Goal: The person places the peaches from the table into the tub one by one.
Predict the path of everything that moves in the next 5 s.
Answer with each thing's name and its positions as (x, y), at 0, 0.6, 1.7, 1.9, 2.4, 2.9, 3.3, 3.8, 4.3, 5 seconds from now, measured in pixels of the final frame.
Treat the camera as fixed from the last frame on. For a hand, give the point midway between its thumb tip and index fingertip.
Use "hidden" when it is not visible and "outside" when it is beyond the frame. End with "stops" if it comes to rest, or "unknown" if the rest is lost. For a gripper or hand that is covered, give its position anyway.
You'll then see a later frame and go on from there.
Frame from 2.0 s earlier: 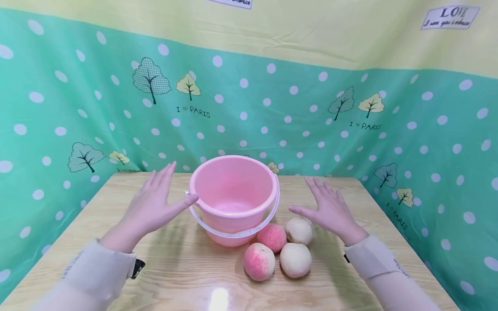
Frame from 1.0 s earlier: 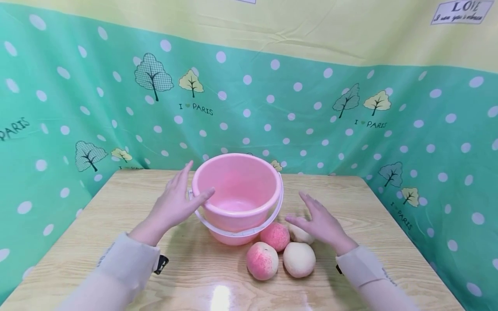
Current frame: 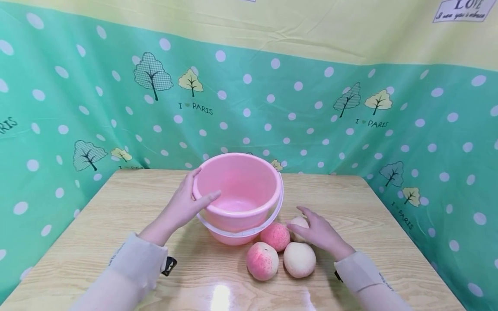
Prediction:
pale peach with a pink blush: (301, 230) (301, 230) (302, 230) (302, 230) (305, 226) (306, 223) (307, 218) (309, 211) (310, 204) (311, 196)
right hand: (291, 216) (292, 222) (292, 224) (293, 224) (296, 222) (298, 220) (298, 215) (300, 210) (301, 203) (302, 193)

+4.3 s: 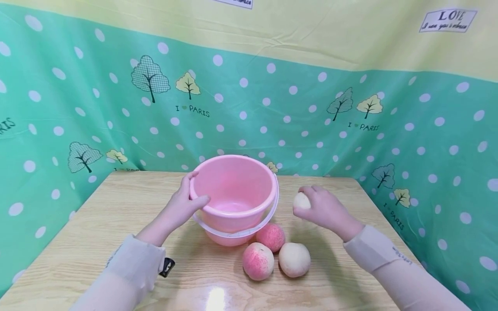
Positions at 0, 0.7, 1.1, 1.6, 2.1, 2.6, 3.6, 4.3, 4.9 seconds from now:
pale peach with a pink blush: (305, 204) (306, 195) (306, 189) (304, 182) (298, 181) (286, 179) (264, 176) (254, 174) (244, 174)
right hand: (296, 203) (298, 193) (297, 187) (295, 181) (289, 179) (275, 178) (254, 173) (243, 172) (233, 171)

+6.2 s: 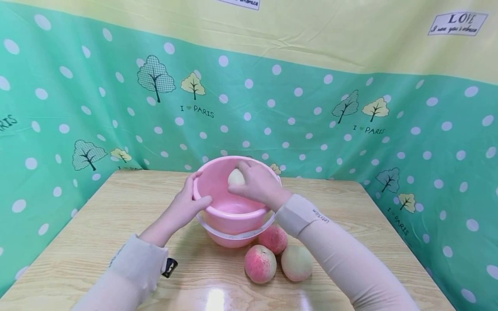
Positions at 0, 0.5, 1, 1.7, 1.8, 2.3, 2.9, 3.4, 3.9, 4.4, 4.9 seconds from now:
pale peach with a pink blush: (239, 181) (238, 183) (238, 183) (248, 211) stops
right hand: (228, 177) (227, 182) (227, 182) (227, 181) (227, 180) (229, 178) (231, 179) (235, 181) (239, 184) (243, 186) (247, 189)

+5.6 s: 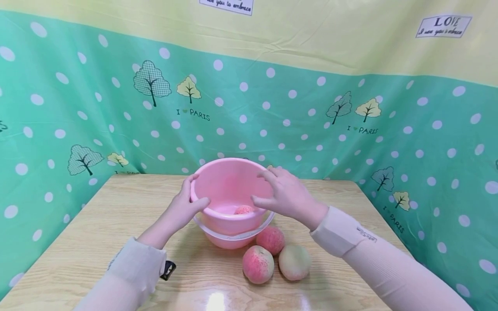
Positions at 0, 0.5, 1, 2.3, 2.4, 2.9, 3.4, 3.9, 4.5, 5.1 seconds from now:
right hand: (251, 188) (259, 194) (267, 199) (276, 213) (277, 215) (281, 223) (281, 229) (281, 235) (281, 244) (280, 249)

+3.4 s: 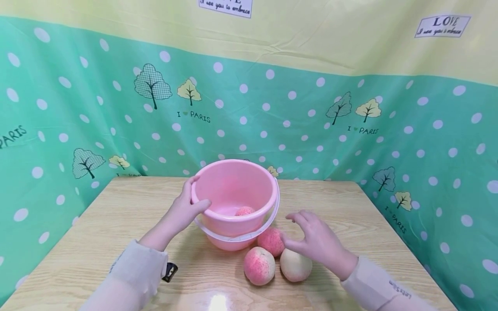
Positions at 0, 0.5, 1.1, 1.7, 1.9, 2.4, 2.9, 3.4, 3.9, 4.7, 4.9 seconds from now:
right hand: (282, 230) (281, 236) (281, 245) (281, 250) (282, 253) (279, 258) (279, 260) (279, 258) (282, 259) (286, 255) (286, 254)

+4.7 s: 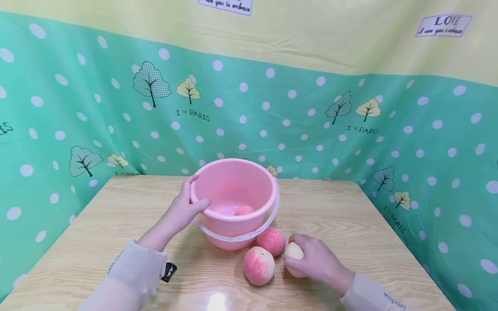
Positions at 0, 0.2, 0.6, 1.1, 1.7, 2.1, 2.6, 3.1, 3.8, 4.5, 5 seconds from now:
pale cream peach: (299, 258) (300, 257) (300, 254) (300, 249) (299, 243) (298, 237) (299, 230) (299, 222) (296, 212) (293, 205) (290, 199)
right hand: (285, 255) (285, 254) (284, 249) (285, 244) (285, 239) (284, 234) (284, 226) (285, 217) (282, 208) (279, 201) (276, 196)

